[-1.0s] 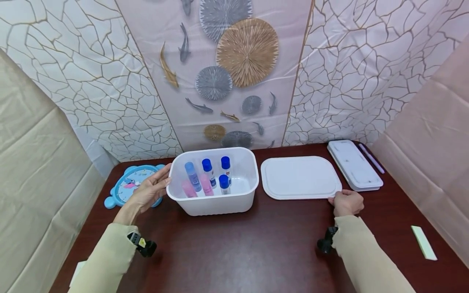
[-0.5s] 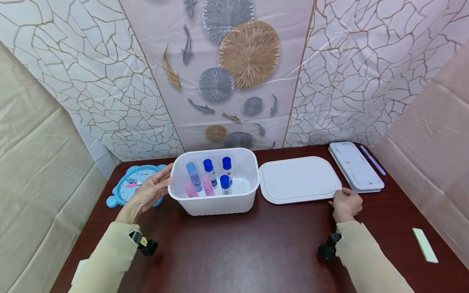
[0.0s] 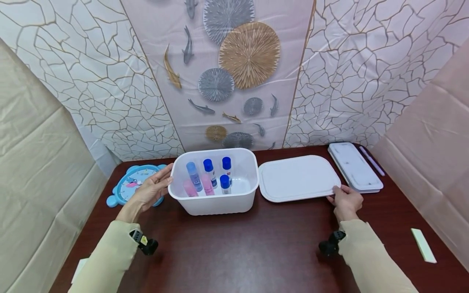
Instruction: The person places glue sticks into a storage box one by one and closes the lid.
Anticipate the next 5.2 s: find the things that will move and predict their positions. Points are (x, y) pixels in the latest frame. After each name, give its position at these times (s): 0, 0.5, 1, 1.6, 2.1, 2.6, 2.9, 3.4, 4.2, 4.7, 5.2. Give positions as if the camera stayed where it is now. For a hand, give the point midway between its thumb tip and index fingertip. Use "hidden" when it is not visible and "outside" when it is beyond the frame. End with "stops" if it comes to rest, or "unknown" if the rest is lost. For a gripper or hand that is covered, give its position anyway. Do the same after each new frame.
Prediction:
white plastic lid: (300, 178) (303, 163) (304, 132) (285, 128) (274, 130) (265, 131) (257, 147) (238, 154) (226, 162) (218, 164) (215, 167)
left hand: (179, 170) (175, 167) (195, 146) (232, 147) (227, 153) (214, 154) (205, 153) (190, 153) (180, 158) (177, 161) (176, 166)
right hand: (340, 186) (347, 170) (352, 145) (337, 139) (327, 139) (319, 141) (307, 142) (294, 147) (274, 155) (264, 157) (260, 161)

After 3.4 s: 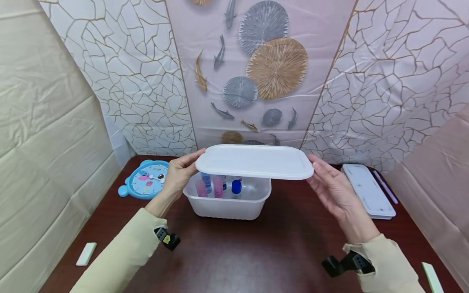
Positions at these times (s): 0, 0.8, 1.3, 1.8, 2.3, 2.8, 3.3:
white plastic lid: (254, 161) (241, 167) (232, 168) (229, 171) (227, 175) (228, 175) (242, 176)
white plastic storage box: (227, 190) (227, 190) (227, 190) (227, 190) (227, 190) (228, 199) (242, 200)
left hand: (209, 154) (198, 158) (194, 160) (192, 165) (192, 168) (192, 170) (206, 170)
right hand: (315, 160) (291, 165) (280, 167) (275, 170) (273, 174) (275, 174) (288, 175)

